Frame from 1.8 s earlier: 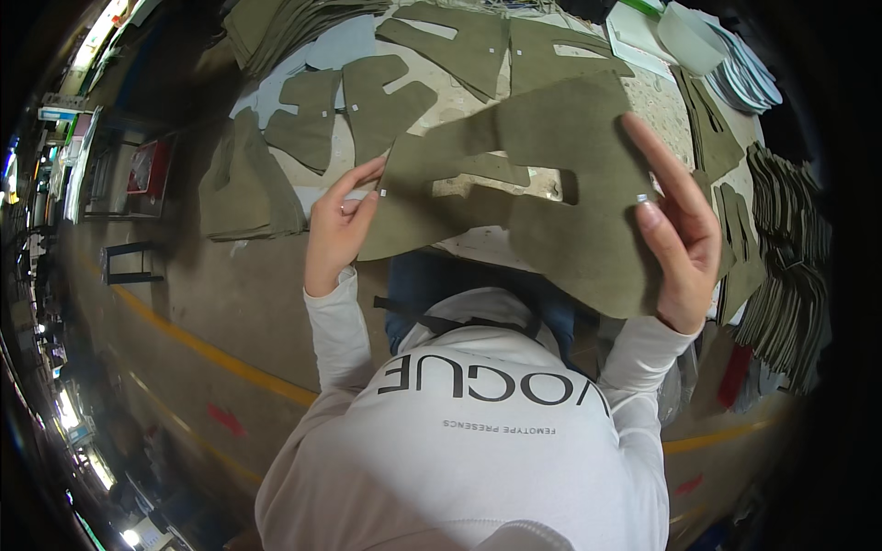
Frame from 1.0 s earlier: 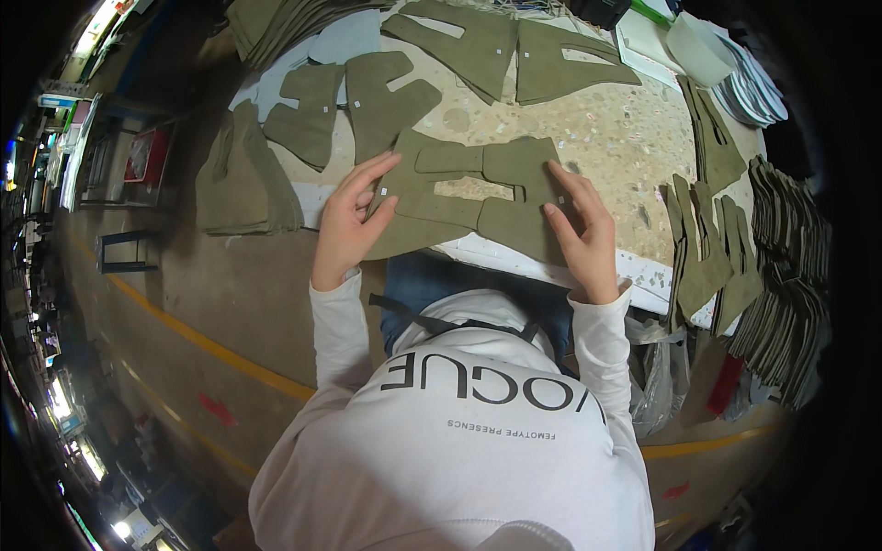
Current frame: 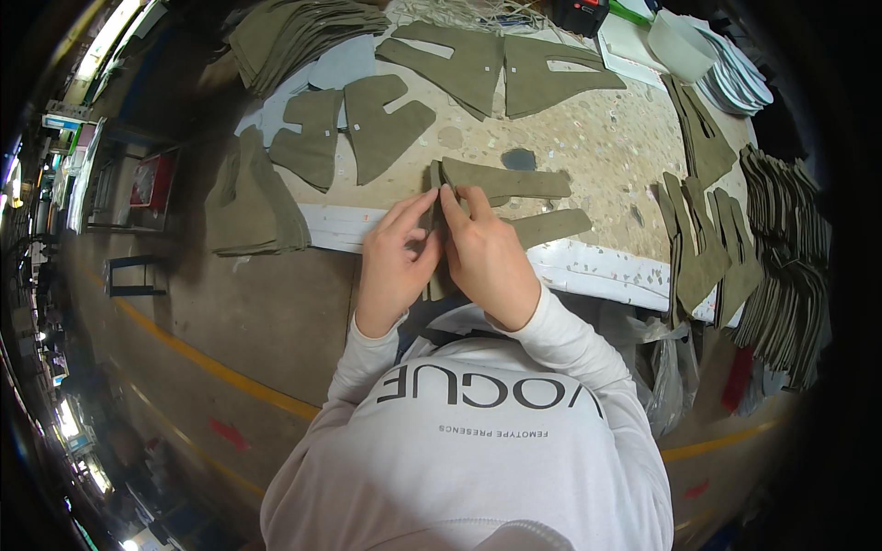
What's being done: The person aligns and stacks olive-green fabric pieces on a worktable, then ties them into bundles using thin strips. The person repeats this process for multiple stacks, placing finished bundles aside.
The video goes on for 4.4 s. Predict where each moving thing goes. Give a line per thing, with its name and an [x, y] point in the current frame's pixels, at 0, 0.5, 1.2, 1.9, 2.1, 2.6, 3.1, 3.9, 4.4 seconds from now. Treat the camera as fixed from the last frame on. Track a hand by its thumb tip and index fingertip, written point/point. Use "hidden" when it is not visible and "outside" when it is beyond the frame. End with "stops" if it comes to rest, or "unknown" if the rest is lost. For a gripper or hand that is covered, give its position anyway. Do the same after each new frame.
olive fabric piece pair: [496, 193] [474, 227] [252, 204] hidden hidden hidden hidden hidden hidden
olive fabric piece pair: [499, 190] [476, 223] [250, 202] hidden hidden hidden hidden hidden hidden
long-pronged olive fabric piece: [464, 63] [464, 63] [464, 63] [460, 54] [465, 54] [415, 29] [363, 60] [493, 209] [503, 206]
long-pronged olive fabric piece: [542, 72] [542, 72] [542, 72] [541, 61] [540, 62] [570, 52] [670, 89] [567, 217] [570, 204]
left hand: [431, 232]/[434, 188] [458, 212]/[486, 159] [244, 228]/[216, 231] [467, 108]/[469, 93] [475, 113]/[478, 93] [391, 7]/[389, 6] [327, 11]/[326, 5] [505, 292]/[516, 284] [493, 269]/[504, 251]
right hand: [452, 240]/[450, 190] [568, 170]/[559, 146] [575, 178]/[563, 162] [534, 95]/[528, 81] [525, 117]/[522, 101] [593, 52]/[588, 50] [720, 63]/[720, 59] [542, 301]/[543, 285] [555, 264]/[565, 229]

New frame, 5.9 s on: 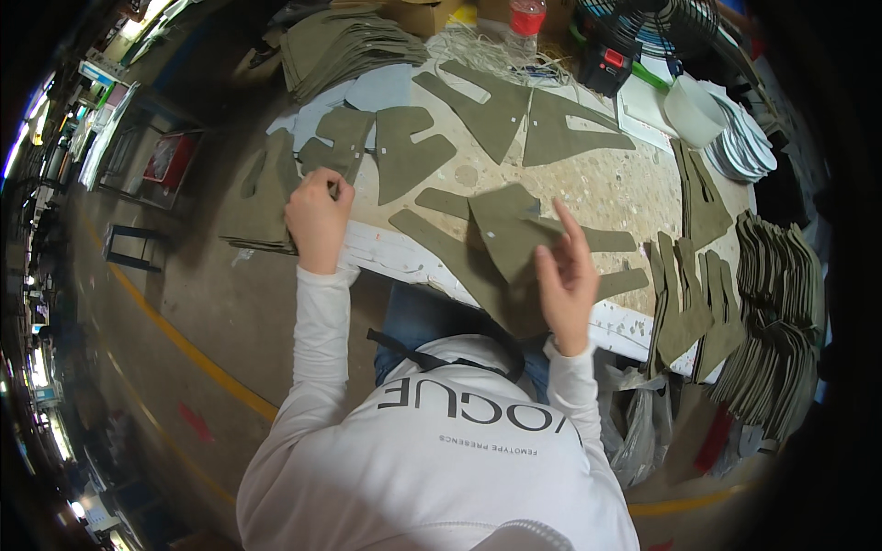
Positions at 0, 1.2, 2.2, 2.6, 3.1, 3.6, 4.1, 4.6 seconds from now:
long-pronged olive fabric piece: [466, 251] [466, 251] [466, 251] [466, 251] [481, 247] [623, 310] [456, 216] [470, 235]
long-pronged olive fabric piece: [595, 262] [595, 262] [595, 262] [576, 282] [434, 239] [466, 241] [406, 252] [429, 262]
short-pronged olive fabric piece: [513, 234] [566, 267] [564, 273] [554, 278] [414, 232] [430, 236] [378, 252] [412, 245]
short-pronged olive fabric piece: [338, 149] [511, 247] [511, 242] [511, 242] [505, 255] [657, 299] [533, 242] [526, 256]
left hand: [343, 183]/[334, 177] [469, 294]/[490, 281] [492, 297]/[501, 276] [526, 282]/[560, 247] [391, 236]/[406, 199] [406, 240]/[419, 202] [369, 244]/[375, 214] [397, 246]/[411, 220]
right hand: [540, 252]/[557, 204] [552, 320]/[568, 291] [543, 332]/[549, 298] [552, 344]/[559, 320] [521, 286]/[541, 242] [692, 328]/[694, 265] [570, 264]/[569, 210] [554, 271]/[552, 230]

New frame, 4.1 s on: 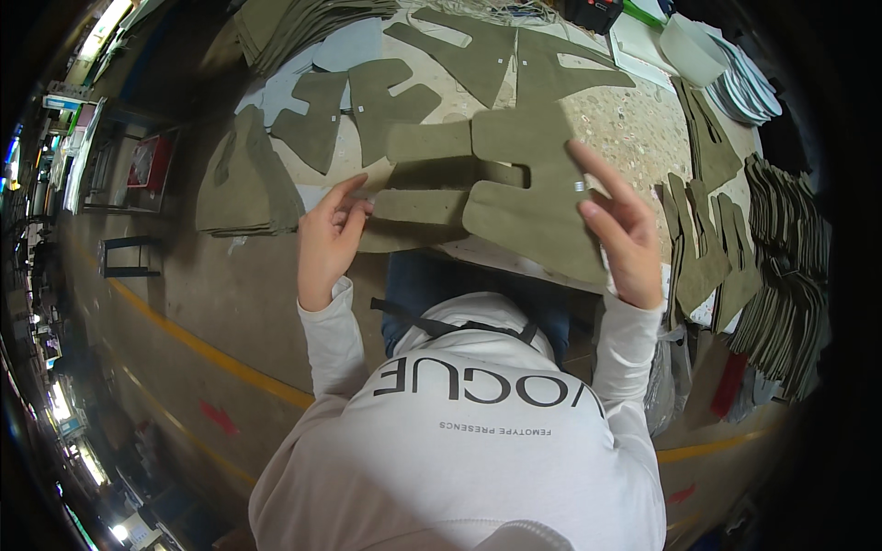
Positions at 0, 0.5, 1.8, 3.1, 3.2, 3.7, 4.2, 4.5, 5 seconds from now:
long-pronged olive fabric piece: [448, 168] [466, 188] [487, 193] [242, 188] hidden hidden hidden hidden hidden
long-pronged olive fabric piece: [400, 214] [425, 222] [487, 201] [244, 192] hidden hidden hidden hidden hidden
short-pronged olive fabric piece: [369, 218] [405, 205] [433, 215] hidden hidden hidden hidden hidden hidden
short-pronged olive fabric piece: [540, 190] [532, 205] [435, 208] hidden hidden hidden hidden hidden hidden
long-pronged olive fabric piece: [478, 54] [478, 54] [478, 54] [478, 54] [478, 54] [481, 38] [479, 143] [488, 187] [493, 192]
long-pronged olive fabric piece: [551, 65] [551, 65] [551, 65] [551, 65] [551, 65] [552, 53] [691, 97] [601, 179] [573, 210]
left hand: [357, 211]/[361, 178] [388, 209]/[400, 179] [399, 221]/[393, 169] [228, 214]/[193, 206] [262, 166]/[229, 148] [472, 78]/[473, 66] [504, 196]/[510, 180] [482, 256]/[487, 236] [461, 191]/[462, 168]
right hand: [582, 212]/[575, 152] [561, 219]/[556, 176] [419, 229]/[415, 193] [590, 151]/[580, 134] [597, 123]/[588, 104] [530, 90]/[536, 76] [711, 73]/[715, 65] [591, 235]/[590, 214] [625, 218]/[629, 186]

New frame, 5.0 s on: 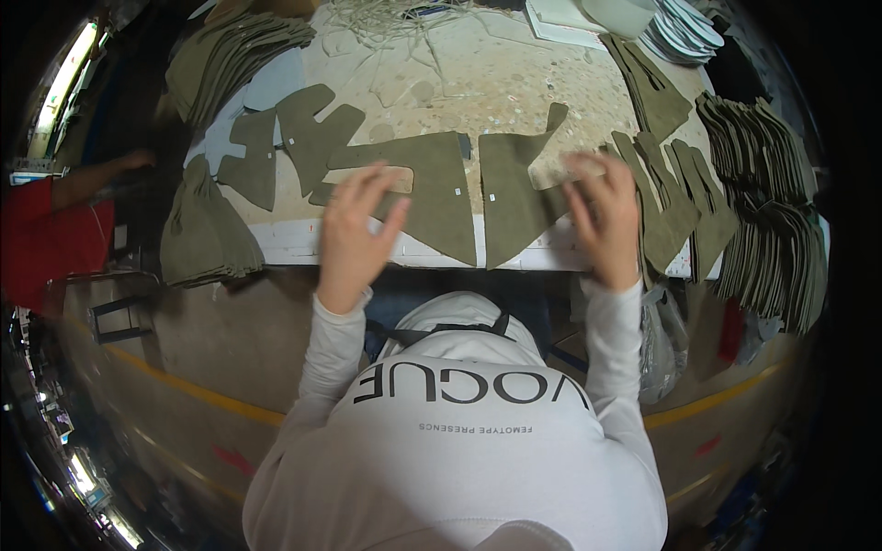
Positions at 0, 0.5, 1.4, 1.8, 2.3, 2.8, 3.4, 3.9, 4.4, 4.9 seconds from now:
long-pronged olive fabric piece: [430, 193] [428, 184] [438, 190] [438, 190] [438, 190] [438, 190] [438, 190] [438, 190] [438, 190] [388, 169]
long-pronged olive fabric piece: [515, 193] [525, 188] [572, 172] [572, 172] [572, 172] [572, 172] [572, 172] [572, 172] [572, 172] [555, 167]
short-pronged olive fabric piece: [311, 134] [311, 134] [317, 126] [322, 125] [510, 175] [667, 209] [532, 157] [516, 181] [513, 190] [506, 183]
short-pronged olive fabric piece: [251, 157] [251, 157] [251, 157] [251, 157] [247, 153] [292, 224] [455, 169] [448, 179] [449, 189] [443, 189]
left hand: [398, 199]/[395, 177] [431, 233]/[431, 208] [320, 158]/[295, 152] [316, 148]/[283, 129] [288, 178]/[272, 172] [271, 200]/[246, 169] [449, 221]/[478, 198] [438, 242]/[451, 217] [466, 274]/[463, 249] [437, 259]/[441, 250]
right hand: [572, 189]/[567, 155] [577, 132]/[581, 113] [452, 224]/[452, 166] [492, 204]/[484, 158] [541, 185]/[532, 149] [707, 221]/[690, 194] [547, 206]/[548, 179] [530, 228]/[530, 204] [527, 246]/[528, 219] [512, 216]/[518, 188]

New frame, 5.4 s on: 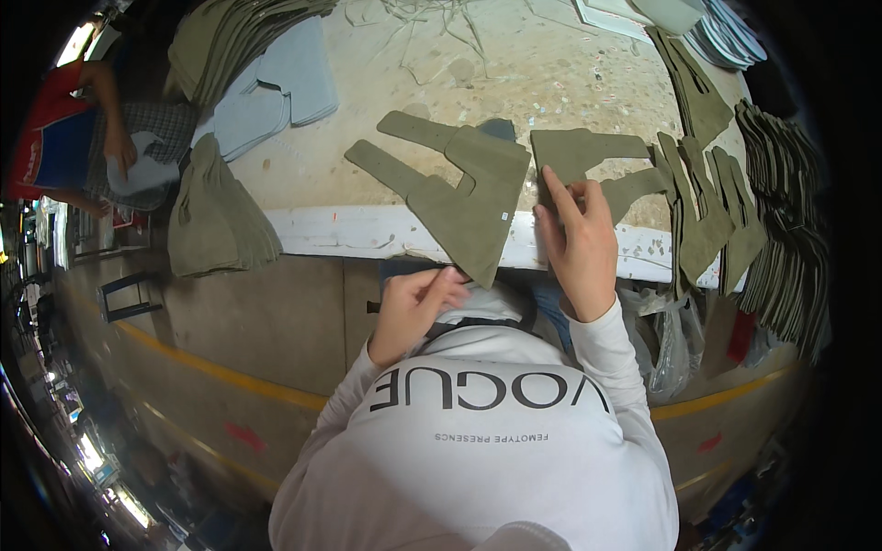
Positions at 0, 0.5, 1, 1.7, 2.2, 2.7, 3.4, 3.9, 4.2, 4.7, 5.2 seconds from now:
long-pronged olive fabric piece: [420, 168] [429, 192] [429, 192] [429, 192] [443, 197] [570, 147] [688, 210] hidden hidden hidden hidden
long-pronged olive fabric piece: [604, 168] [608, 164] [706, 209] [478, 187] [489, 199] [656, 169] [698, 214] stops
short-pronged olive fabric piece: [562, 172] [581, 170] [719, 222] hidden hidden hidden hidden hidden hidden hidden hidden
short-pronged olive fabric piece: [475, 200] [498, 207] [498, 207] [498, 207] hidden hidden hidden hidden hidden hidden hidden
stack of olive fabric pieces: [218, 220] [218, 220] [218, 220] [218, 220] [218, 220] [218, 220] [218, 220] [218, 220] [217, 227] [217, 220] [198, 269]
left hand: [450, 270]/[461, 286] [514, 280]/[528, 295] [519, 278]/[532, 297] [519, 297]/[531, 283] [482, 258]/[511, 281] [509, 271]/[524, 277] [224, 268]/[247, 260] [191, 290]/[227, 261] [214, 270]/[241, 253] [208, 237]/[227, 233] [167, 311]/[180, 282]
right hand: [545, 211]/[548, 173] [595, 211]/[597, 160] [746, 216]/[749, 175] [514, 200]/[503, 150] [539, 200]/[556, 162] [632, 183]/[640, 122] [699, 247]/[720, 226] [674, 204]/[696, 181] [705, 220]/[712, 193] [548, 186]/[543, 157] [544, 187]/[535, 168]

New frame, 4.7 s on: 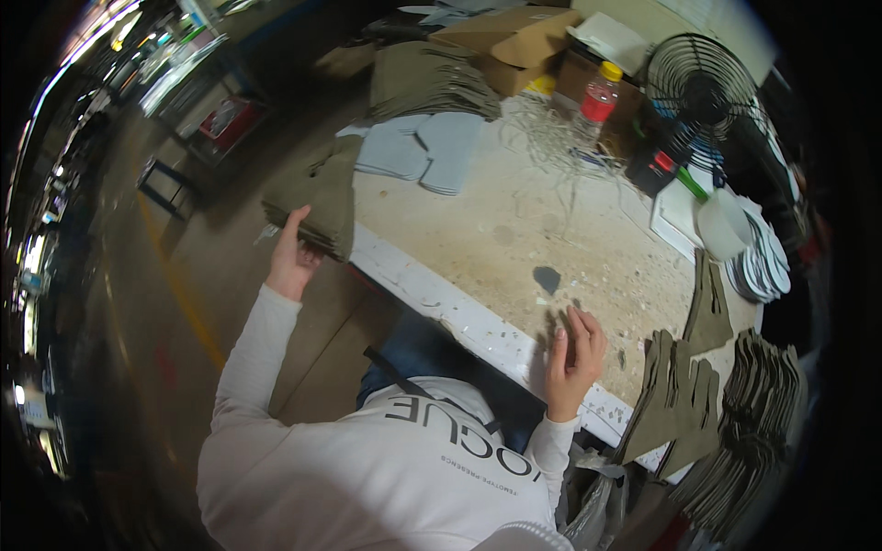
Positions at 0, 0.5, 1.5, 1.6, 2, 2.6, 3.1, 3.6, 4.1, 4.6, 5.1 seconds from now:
stack of olive fabric pieces: [317, 200] [287, 218] [544, 310] [544, 310] [544, 310] [544, 310] [544, 310] [544, 310] [528, 309] [533, 326] [529, 328]
thin tying strip: hidden hidden hidden hidden [608, 220] [649, 212] [617, 197] [618, 218] [601, 264] stops
left hand: [303, 205]/[310, 214] [240, 223]/[259, 214] [508, 272]/[512, 240] [531, 231]/[538, 200] [600, 217]/[601, 218] [587, 137]/[580, 140] [611, 190]/[602, 199] [546, 171]/[536, 181] [534, 205]/[524, 211] [539, 226]/[533, 235] [542, 228]/[539, 239]
right hand: [561, 332]/[568, 310] [558, 331]/[559, 314] [640, 280]/[640, 270] [598, 253]/[599, 244] [614, 222]/[613, 222] [704, 285]/[707, 286] [630, 201]/[628, 198] [675, 262]/[687, 271] [535, 256]/[553, 263] [534, 285]/[562, 274] [539, 292]/[561, 268]

